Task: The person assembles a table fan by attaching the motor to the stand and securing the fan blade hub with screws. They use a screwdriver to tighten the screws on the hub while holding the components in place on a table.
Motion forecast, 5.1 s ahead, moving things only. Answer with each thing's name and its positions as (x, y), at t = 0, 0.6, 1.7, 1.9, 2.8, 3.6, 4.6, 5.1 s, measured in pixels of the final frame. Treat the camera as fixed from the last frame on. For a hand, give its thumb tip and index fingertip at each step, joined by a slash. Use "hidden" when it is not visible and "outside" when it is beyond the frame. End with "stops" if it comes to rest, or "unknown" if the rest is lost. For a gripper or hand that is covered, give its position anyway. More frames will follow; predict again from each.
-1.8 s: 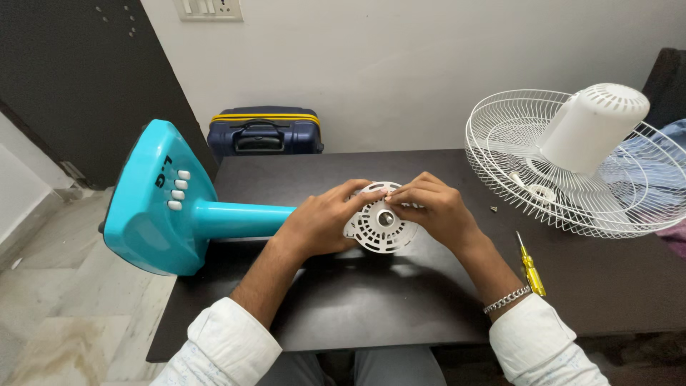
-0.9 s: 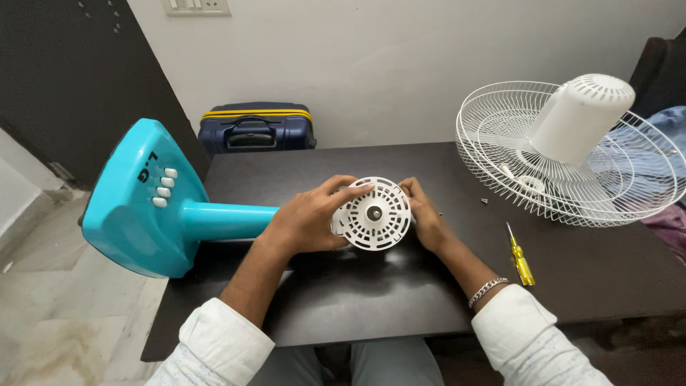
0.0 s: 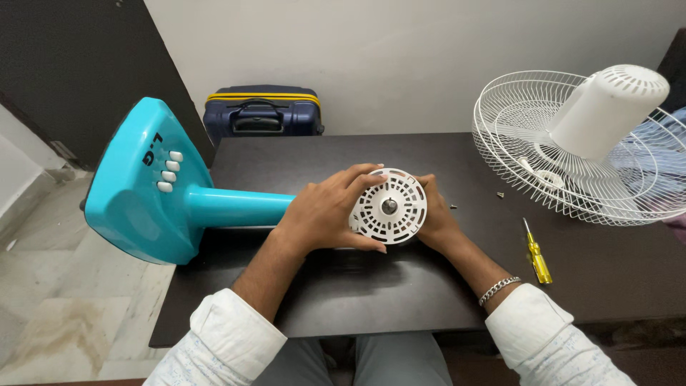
right hand: (392, 210)/(412, 186) (392, 213)/(415, 185) (385, 229)/(407, 176) (386, 232)/(406, 177) (390, 221)/(417, 185) (390, 213)/(419, 185) (389, 219)/(419, 187) (399, 242)/(413, 179)

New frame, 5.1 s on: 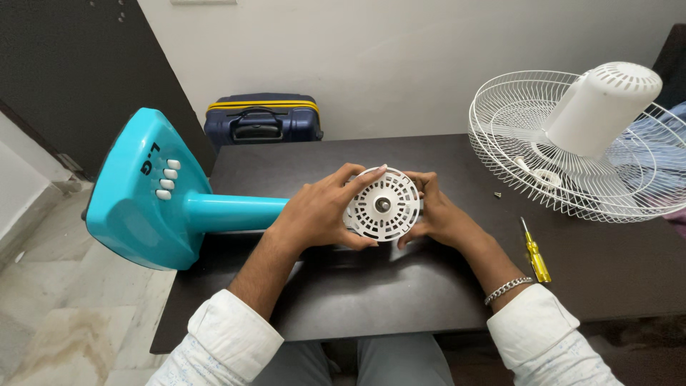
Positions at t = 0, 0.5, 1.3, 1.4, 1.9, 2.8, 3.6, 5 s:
small metal screw: hidden (446, 177) (421, 164) (416, 168) (399, 178) (385, 185) stops
right hand: (397, 244)/(409, 181) (448, 176)/(441, 181) (421, 176)/(420, 167) (418, 176)/(419, 167) (402, 185)/(404, 177) (391, 195)/(389, 182) (387, 204)/(385, 192) (385, 193)/(389, 184)

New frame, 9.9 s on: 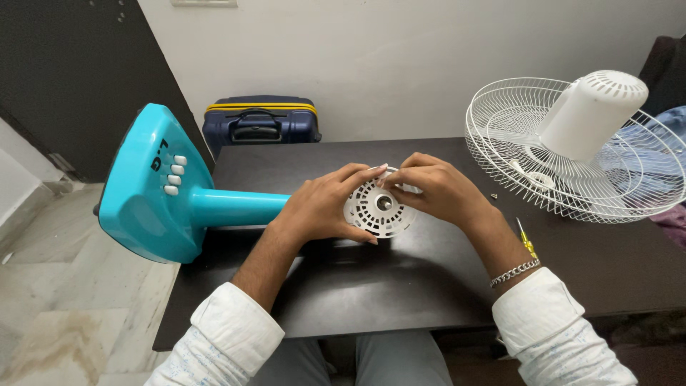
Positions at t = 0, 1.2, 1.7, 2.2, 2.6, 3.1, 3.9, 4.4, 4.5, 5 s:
right hand: (387, 193)/(384, 182) (385, 196)/(387, 184) (387, 197)/(385, 184) (387, 195)/(384, 182) (387, 195)/(387, 182) (423, 168)/(419, 158) (452, 218)/(441, 206) (453, 208)/(447, 205) (455, 211)/(449, 206) (442, 226)/(442, 215)

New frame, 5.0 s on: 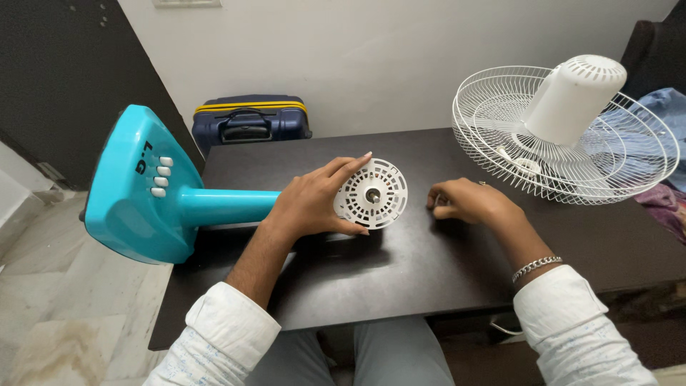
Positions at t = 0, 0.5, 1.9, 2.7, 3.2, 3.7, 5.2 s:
small metal screw: (432, 208) (406, 202) (374, 212) stops
right hand: (433, 216)/(433, 205) (411, 209)/(409, 198) (374, 218)/(379, 211) (376, 219)/(377, 210) (375, 216)/(384, 213) (377, 219)/(383, 212) (376, 222)/(379, 215)

